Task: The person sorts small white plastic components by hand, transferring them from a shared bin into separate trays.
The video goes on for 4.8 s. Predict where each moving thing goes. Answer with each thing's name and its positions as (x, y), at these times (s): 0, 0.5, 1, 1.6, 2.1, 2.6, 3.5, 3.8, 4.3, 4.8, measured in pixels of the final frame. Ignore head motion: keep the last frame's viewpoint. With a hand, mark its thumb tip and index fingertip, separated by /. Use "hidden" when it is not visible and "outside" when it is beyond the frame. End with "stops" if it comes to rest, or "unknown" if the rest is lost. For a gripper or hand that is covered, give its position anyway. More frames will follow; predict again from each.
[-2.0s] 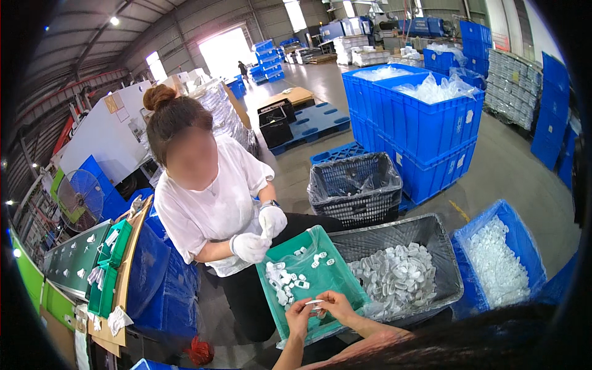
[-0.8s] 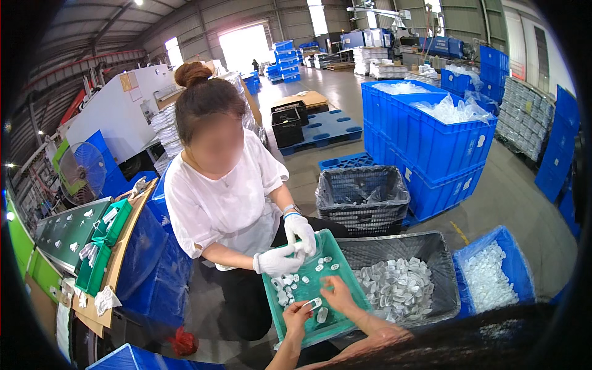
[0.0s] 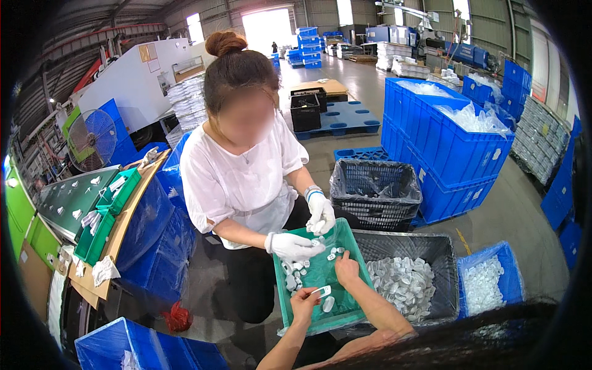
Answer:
white oblong plastic housing: (322, 291) (324, 290) (332, 301) (341, 303) (343, 302) (348, 309) (356, 310) hidden hidden hidden
small white perforated insert: (349, 260) (352, 263) (353, 293) (350, 302) (346, 306) (351, 312) (357, 313) hidden hidden hidden
white oblong plastic housing: hidden hidden (295, 296) (295, 296) (295, 296) (295, 296) (295, 296) (295, 296) (298, 299) (320, 303)
left hand: (317, 292)/(315, 290) (319, 293)/(318, 290) (325, 304)/(324, 299) (334, 305)/(335, 298) (338, 307)/(339, 299) (343, 314)/(344, 308) (347, 312)/(349, 306) (340, 312)/(340, 304) (315, 317)/(316, 310) (322, 308)/(322, 300)
right hand: (339, 264)/(341, 259) (351, 269)/(348, 257) (355, 299)/(352, 285) (355, 301)/(354, 297) (350, 302)/(351, 301) (351, 312)/(352, 305) (362, 310)/(361, 305) (405, 279)/(403, 271) (301, 299)/(306, 300) (335, 310)/(333, 307)

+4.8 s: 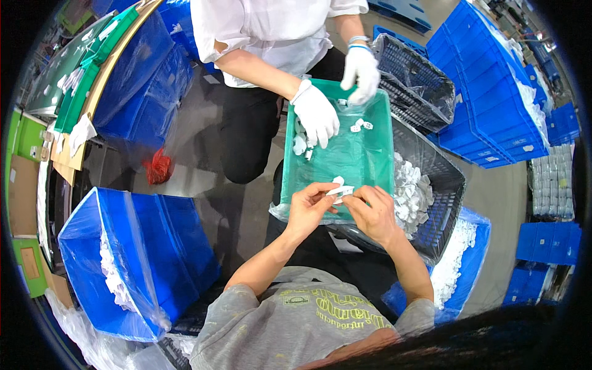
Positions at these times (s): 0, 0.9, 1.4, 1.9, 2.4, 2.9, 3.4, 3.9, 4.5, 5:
white oblong plastic housing: (340, 191) (320, 202) (336, 188) (362, 202) (358, 200) (356, 201) (363, 203) (361, 203) (359, 207) (369, 205)
small white perforated insert: (309, 154) (313, 158) (362, 186) (376, 204) (366, 200) (381, 202) (368, 204) (361, 206) (357, 211) (364, 209)
left hand: (334, 196)/(337, 185) (314, 203)/(319, 195) (328, 189)/(329, 180) (351, 199)/(352, 191) (346, 198)/(348, 190) (346, 199)/(347, 191) (352, 203)/(355, 192) (350, 204)/(355, 195) (346, 206)/(351, 198) (355, 203)/(359, 197)
right hand: (349, 204)/(350, 200) (314, 166)/(316, 153) (359, 193)/(361, 179) (374, 209)/(373, 200) (365, 205)/(367, 192) (378, 205)/(380, 193) (370, 204)/(371, 198) (363, 203)/(366, 201) (360, 206)/(365, 203) (367, 204)/(371, 199)

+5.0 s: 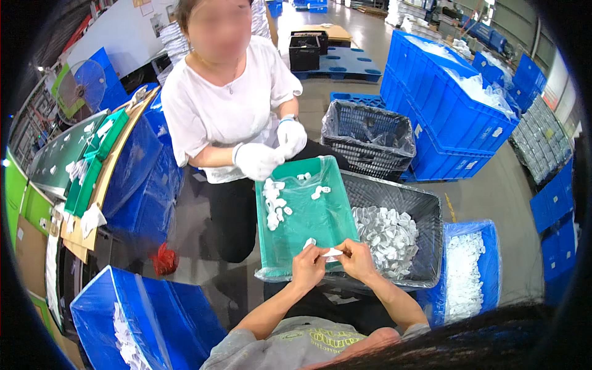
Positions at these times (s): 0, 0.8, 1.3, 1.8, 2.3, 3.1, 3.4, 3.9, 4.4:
left hand: (324, 255)/(326, 249) (329, 258)/(327, 257) (327, 252)/(326, 255) (292, 255)/(291, 255) (304, 250)/(297, 234) (299, 243)/(298, 235) (296, 248)/(299, 237) (300, 253)/(302, 245) (297, 252)/(300, 245)
right hand: (336, 253)/(339, 248) (315, 237)/(315, 232) (313, 242)/(311, 235) (316, 252)/(306, 243) (312, 236)/(307, 229) (308, 245)/(309, 242) (306, 252)/(302, 240) (313, 245)/(311, 241) (326, 205)/(321, 197)

